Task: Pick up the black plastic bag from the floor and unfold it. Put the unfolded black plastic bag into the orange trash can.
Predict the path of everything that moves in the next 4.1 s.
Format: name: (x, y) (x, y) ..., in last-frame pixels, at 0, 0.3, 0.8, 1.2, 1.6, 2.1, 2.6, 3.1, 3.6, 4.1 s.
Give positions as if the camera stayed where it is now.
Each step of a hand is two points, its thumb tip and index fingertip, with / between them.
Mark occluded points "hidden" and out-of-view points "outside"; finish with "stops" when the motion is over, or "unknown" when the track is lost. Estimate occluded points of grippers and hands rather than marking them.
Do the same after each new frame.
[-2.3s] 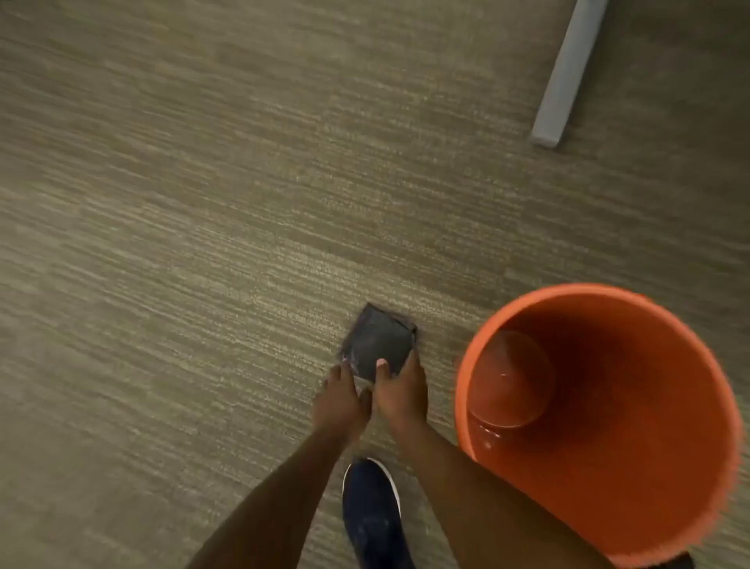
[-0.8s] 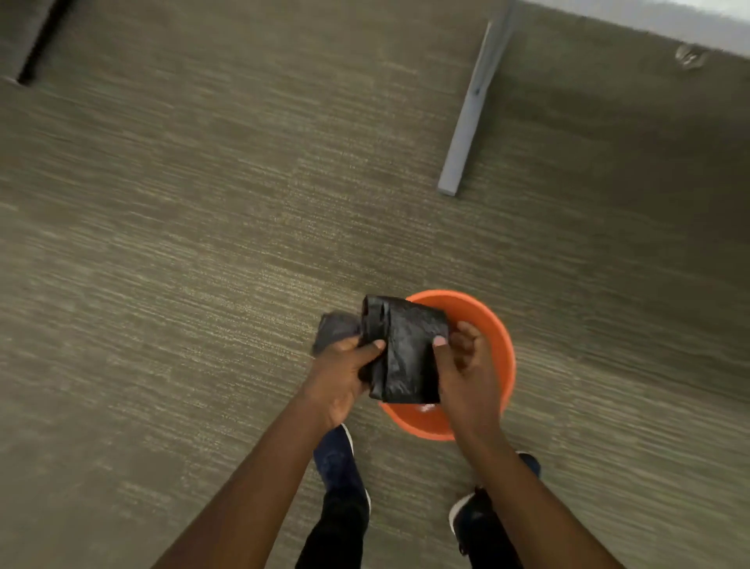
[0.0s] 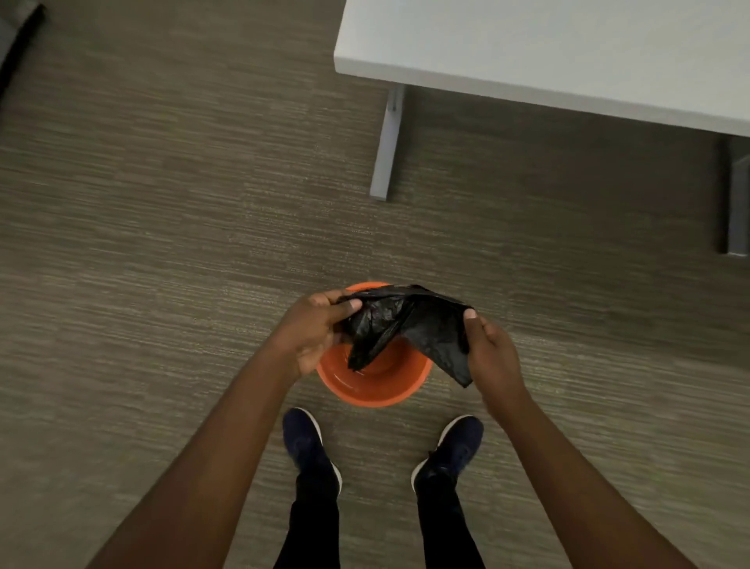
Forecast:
black plastic bag: (410, 323) (399, 327) (396, 301) (398, 321) (366, 313) (384, 312) (368, 244) (370, 322) (362, 315) (369, 331)
left hand: (359, 305)/(371, 300) (390, 300)/(387, 301) (350, 293)/(345, 297) (364, 311)/(358, 279) (351, 299)/(347, 301) (248, 304)/(261, 279) (233, 151)/(250, 139) (273, 267)/(283, 265) (261, 313)/(275, 302) (279, 351)/(284, 332)
right hand: (466, 310)/(446, 320) (408, 308)/(417, 292) (437, 302)/(437, 315) (417, 299)/(418, 301) (398, 300)/(400, 285) (472, 291)/(458, 284) (473, 144)/(454, 180) (440, 240)/(444, 255) (461, 308)/(445, 296) (462, 355)/(448, 342)

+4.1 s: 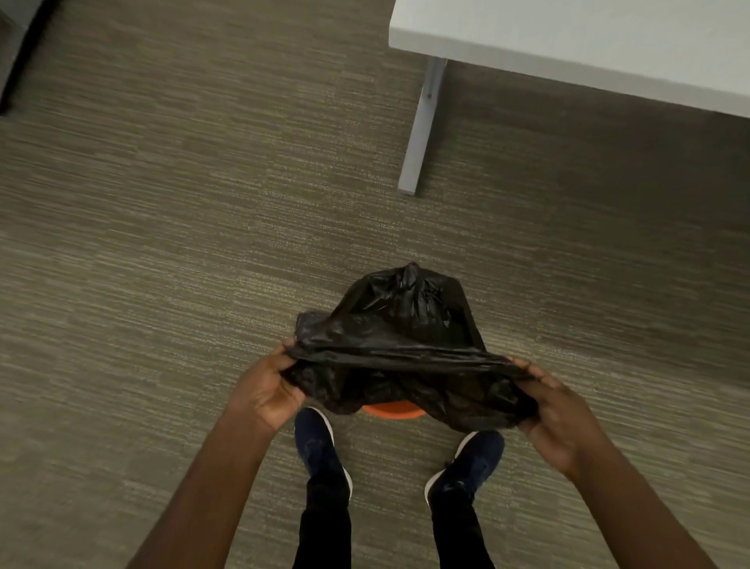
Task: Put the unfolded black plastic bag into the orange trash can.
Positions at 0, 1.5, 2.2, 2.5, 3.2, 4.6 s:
black plastic bag: (404, 346) (395, 324) (396, 339) (399, 341) (402, 349) (394, 356)
left hand: (305, 363)/(310, 341) (341, 290)/(336, 302) (351, 344)/(343, 346) (342, 381)/(341, 378) (349, 404)/(350, 397) (325, 340)/(328, 341)
right hand: (509, 380)/(493, 364) (453, 286)/(458, 298) (467, 352)/(463, 350) (464, 372)/(463, 377) (438, 413)/(441, 417) (356, 290)/(369, 298)

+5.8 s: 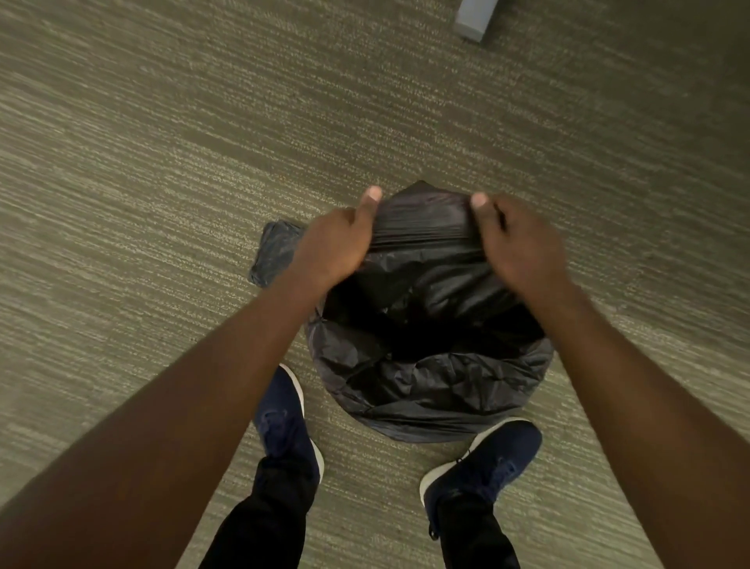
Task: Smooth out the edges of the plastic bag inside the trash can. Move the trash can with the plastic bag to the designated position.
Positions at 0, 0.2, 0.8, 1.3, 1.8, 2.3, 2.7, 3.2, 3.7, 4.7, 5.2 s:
left hand: (377, 191)/(369, 234) (432, 204)/(410, 178) (443, 195)/(409, 209) (373, 216)/(348, 242) (362, 218)/(341, 246) (353, 220)/(333, 250) (342, 209)/(340, 258) (340, 209)/(365, 246) (343, 206)/(370, 246) (291, 328)/(327, 324) (345, 355)/(341, 343)
right hand: (478, 198)/(481, 216) (501, 180)/(497, 195) (538, 206)/(518, 234) (597, 247)/(541, 275) (592, 396)/(536, 372) (432, 363)/(449, 315) (404, 396)/(437, 376) (368, 270)/(378, 273) (331, 329)/(351, 322) (560, 381)/(509, 359) (494, 373)/(498, 369)

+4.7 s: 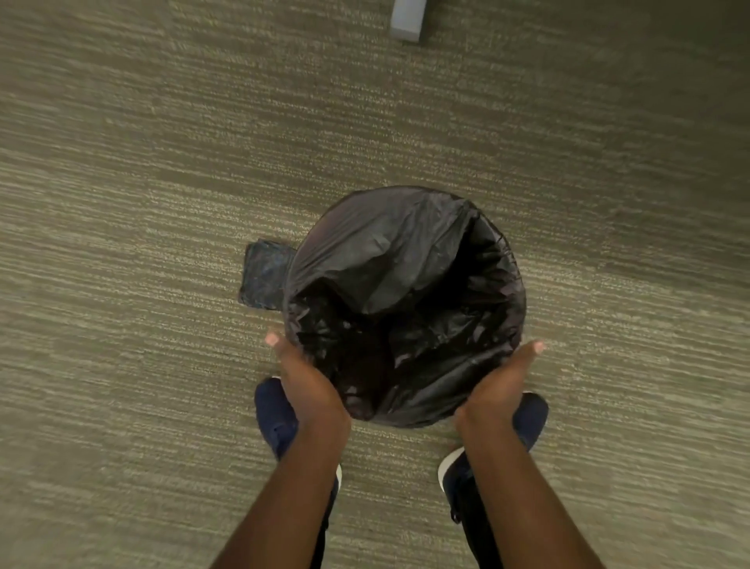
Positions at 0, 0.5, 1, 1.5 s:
black plastic bag: (404, 305) (403, 300) (513, 234) (602, 11)
orange trash can: (404, 305) (401, 300) (502, 237) (597, 15)
left hand: (274, 331)/(313, 326) (333, 351)/(329, 341) (408, 278)/(397, 259) (500, 57)/(486, 52)
right hand: (537, 338)/(491, 330) (476, 344)/(478, 339) (598, 306)/(602, 295) (673, 90)/(670, 86)

